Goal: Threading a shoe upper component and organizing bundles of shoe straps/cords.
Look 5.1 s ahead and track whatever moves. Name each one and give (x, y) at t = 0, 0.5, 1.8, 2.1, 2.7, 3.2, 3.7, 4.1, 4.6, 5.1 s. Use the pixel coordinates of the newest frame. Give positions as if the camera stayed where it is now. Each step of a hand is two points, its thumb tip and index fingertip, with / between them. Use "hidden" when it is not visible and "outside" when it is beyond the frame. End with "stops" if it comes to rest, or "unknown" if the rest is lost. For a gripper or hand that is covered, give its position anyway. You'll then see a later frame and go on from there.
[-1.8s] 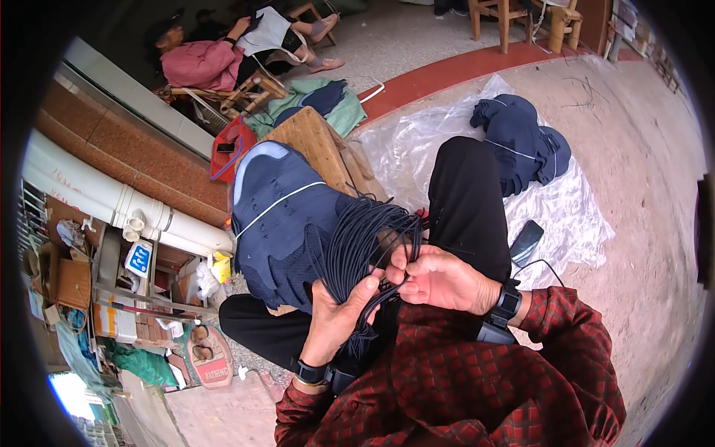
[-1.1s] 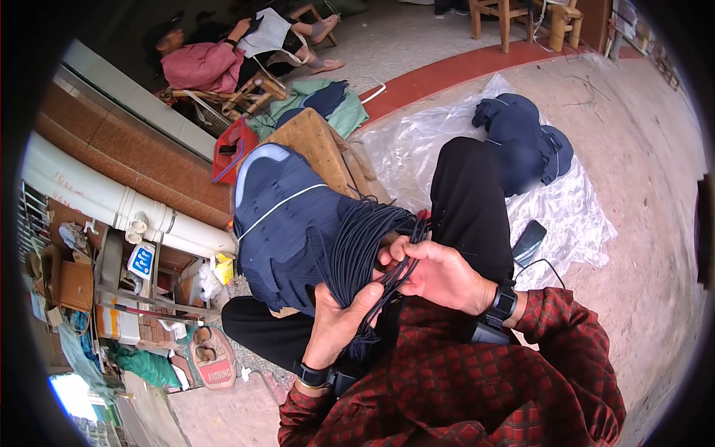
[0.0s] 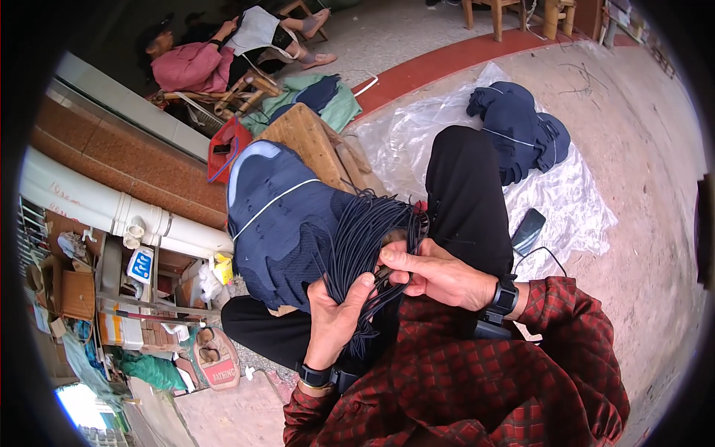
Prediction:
right hand: (387, 252)/(386, 264) (387, 261)/(392, 267) (397, 262)/(391, 264) (390, 259)/(384, 259) (393, 257)/(385, 263) (396, 255)/(391, 259) (386, 257)/(385, 268) (384, 260)/(385, 269) stops

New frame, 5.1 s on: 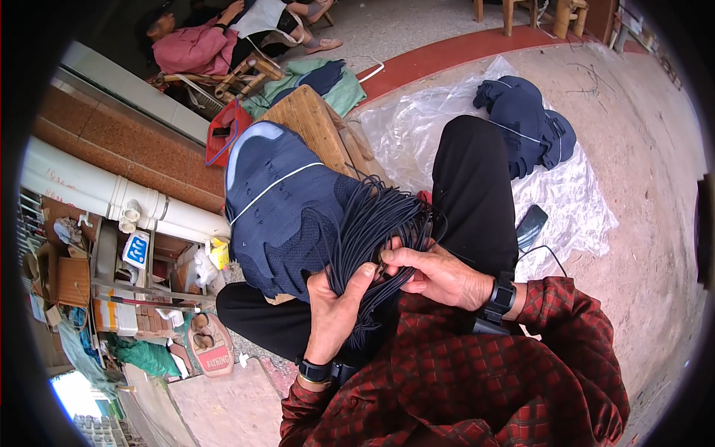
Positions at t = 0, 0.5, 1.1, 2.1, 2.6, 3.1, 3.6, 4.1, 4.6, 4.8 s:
large bundle of navy cords: (366, 226) (362, 224) (363, 224) (363, 226) (379, 262) (363, 297) (334, 308) (299, 301) (292, 298) (245, 300)
small bundle of navy cords: hidden hidden hidden hidden hidden (438, 296) (611, 88) (640, 148) (420, 196) (417, 208)
left hand: (369, 268)/(375, 264) (357, 268)/(367, 272) (364, 272)/(369, 265) (363, 269)/(368, 265) (403, 301)/(405, 287) (374, 335)/(376, 326) (331, 341)/(349, 327) (295, 306)/(315, 290) (289, 309)/(306, 321) (227, 320)/(252, 343)
right hand: (390, 255)/(393, 256) (394, 254)/(382, 252) (385, 252)/(384, 262) (381, 260)/(381, 258) (423, 238)/(412, 261) (458, 212)/(463, 238) (641, 75)/(642, 80) (663, 102)/(659, 108) (411, 199)/(427, 238) (417, 218)/(439, 252)

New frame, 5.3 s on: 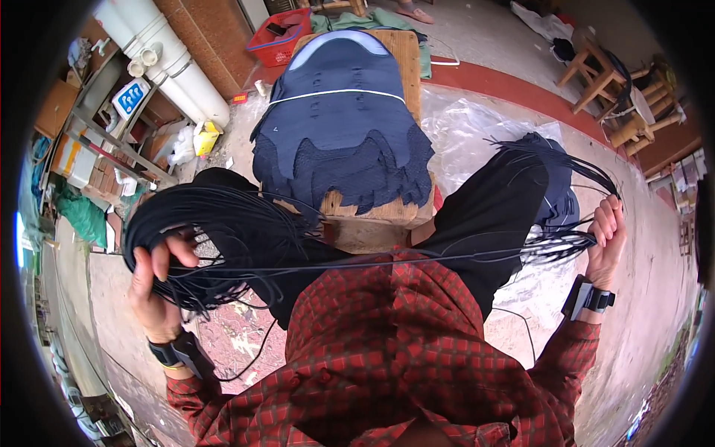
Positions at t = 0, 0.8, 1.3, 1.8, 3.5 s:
large bundle of navy cords: (162, 212) (179, 213) (175, 173) (170, 173) hidden
small bundle of navy cords: (603, 184) (498, 235) (444, 236) (426, 241) (577, 201)
left hand: (133, 246)/(165, 274) (158, 224)/(169, 237) (146, 165)/(153, 182) (145, 162)/(155, 194) unknown
right hand: (618, 200)/(616, 207) (477, 253)/(468, 278) (413, 251)/(405, 275) (402, 261)/(400, 275) (621, 155)/(612, 156)

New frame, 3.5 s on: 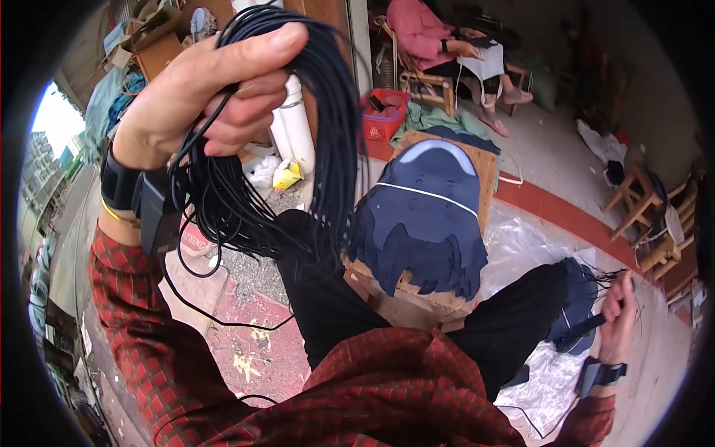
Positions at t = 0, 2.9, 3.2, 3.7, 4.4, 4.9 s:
large bundle of navy cords: (285, 45) (447, 143) (477, 164) (512, 111) (665, 110) (678, 152)
small bundle of navy cords: (592, 318) (530, 383) stops
left hand: (304, 35)/(230, 96) (440, 145)/(392, 159) (494, 181)/(444, 187) (451, 91)/(484, 151) (422, 170)/(432, 174) (435, 191)/(432, 178)
right hand: (633, 276)/(626, 277) (561, 315)/(562, 308) (457, 203)/(483, 81) (510, 126)/(500, 119) (674, 109)/(678, 115) (678, 155)/(673, 151)

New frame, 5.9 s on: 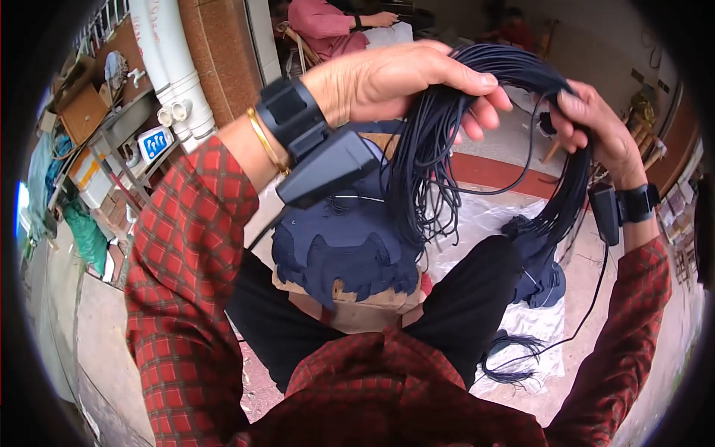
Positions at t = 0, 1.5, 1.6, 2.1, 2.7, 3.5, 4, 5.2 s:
large bundle of navy cords: (492, 65) (449, 79) (453, 114) (511, 139) (513, 105) (478, 126) (466, 118) (501, 94)
left hand: (499, 76)/(501, 115) (466, 46)/(458, 57) (465, 113)/(446, 111) (506, 150)/(498, 138) (527, 130)/(522, 126) (490, 121)/(461, 136) (474, 121)/(452, 133) (508, 99)/(486, 98)
right hand: (554, 97)/(536, 103) (507, 195)/(502, 191) (514, 207)/(512, 183) (506, 141)/(494, 76) (504, 116)/(509, 120) (473, 195)/(467, 195) (454, 207)/(451, 219) (519, 143)/(509, 156)

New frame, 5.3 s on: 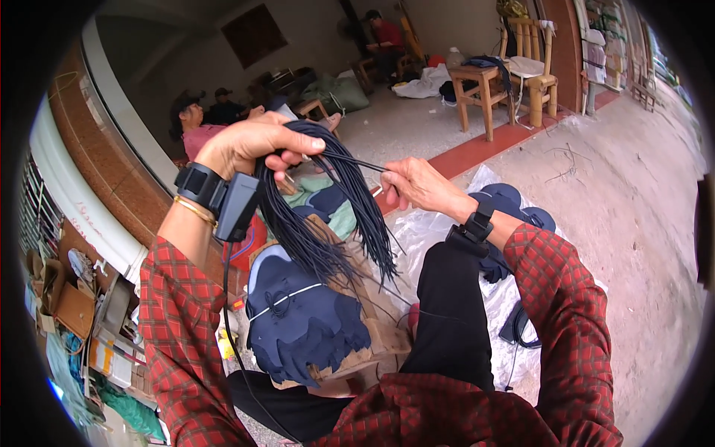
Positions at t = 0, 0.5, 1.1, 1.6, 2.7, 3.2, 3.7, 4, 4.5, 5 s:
large bundle of navy cords: (313, 136) (306, 99) (320, 107) (303, 112) (284, 80) (265, 119) (286, 111) (276, 93) (259, 109) (250, 118)
left hand: (324, 142)/(304, 152) (317, 99)/(305, 115) (324, 108)/(322, 115) (315, 118)/(323, 106) (271, 60)/(274, 84) (255, 92)/(255, 114) (270, 82)/(283, 93) (251, 84)/(261, 91) (227, 100)/(237, 108) (219, 111)/(224, 121)
right hand: (388, 172)/(393, 188) (407, 179)/(404, 164) (324, 125)/(329, 124) (301, 126)/(311, 116) (416, 187)/(414, 195) (453, 172)/(445, 175) (375, 189)/(368, 178) (315, 255)/(318, 240) (311, 318)/(302, 274) (327, 344)/(297, 317)

